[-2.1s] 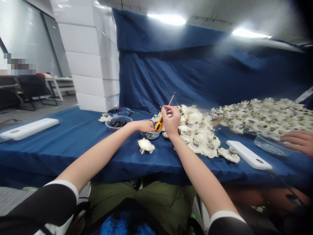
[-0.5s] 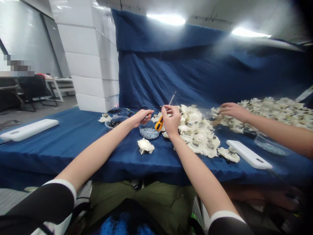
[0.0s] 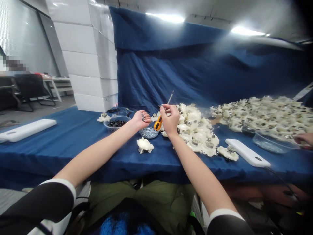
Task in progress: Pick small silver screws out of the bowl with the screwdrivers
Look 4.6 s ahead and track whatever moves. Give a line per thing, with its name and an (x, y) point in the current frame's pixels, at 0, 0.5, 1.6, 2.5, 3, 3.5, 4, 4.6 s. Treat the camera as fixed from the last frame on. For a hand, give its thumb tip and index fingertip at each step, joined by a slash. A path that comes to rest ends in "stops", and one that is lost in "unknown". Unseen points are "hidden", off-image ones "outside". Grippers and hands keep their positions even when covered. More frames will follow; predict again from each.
left hand: (147, 112)/(141, 115) (147, 114)/(143, 114) (149, 111)/(141, 114) (148, 110)/(140, 115) (149, 112)/(140, 114) (150, 112)/(141, 114) (145, 110)/(146, 111) (144, 104)/(152, 106)

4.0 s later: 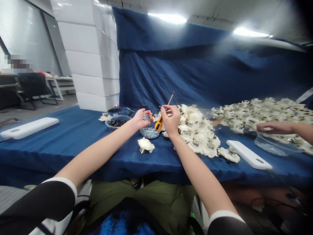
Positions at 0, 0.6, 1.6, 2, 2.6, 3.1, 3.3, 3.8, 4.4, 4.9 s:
left hand: (147, 110)/(147, 111) (145, 104)/(153, 106) (152, 113)/(155, 106) (152, 117)/(156, 106) (151, 117)/(156, 107) (152, 118)/(155, 107) (151, 117)/(156, 106) (150, 115)/(151, 109) (152, 117)/(154, 107) (150, 119)/(154, 107)

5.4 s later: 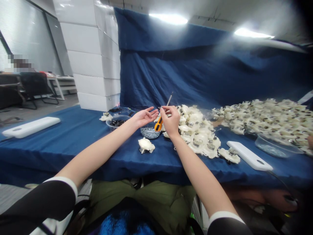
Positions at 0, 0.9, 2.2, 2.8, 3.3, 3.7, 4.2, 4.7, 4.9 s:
left hand: (151, 118)/(153, 107) (153, 117)/(155, 110) (150, 112)/(149, 102) (149, 114)/(151, 101) (146, 112)/(146, 102) (147, 113)/(147, 102) (148, 113)/(144, 109) (150, 114)/(149, 106) (150, 113)/(150, 105)

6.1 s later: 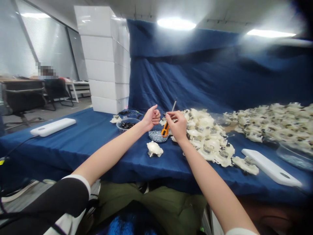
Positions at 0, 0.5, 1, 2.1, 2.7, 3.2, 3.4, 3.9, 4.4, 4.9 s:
left hand: (159, 105)/(156, 115) (157, 109)/(154, 115) (154, 108)/(156, 113) (169, 112)/(167, 117) (168, 109)/(162, 116) (168, 109)/(161, 119) (169, 109)/(162, 120) (171, 110)/(165, 121) (170, 111)/(164, 117) (169, 111)/(166, 115)

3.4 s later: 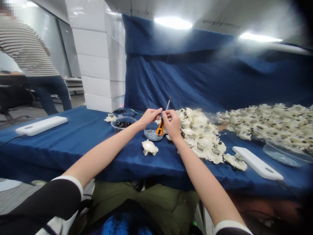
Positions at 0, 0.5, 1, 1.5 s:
left hand: (164, 108)/(157, 119) (165, 109)/(160, 119) (165, 110)/(159, 116) (164, 110)/(161, 114)

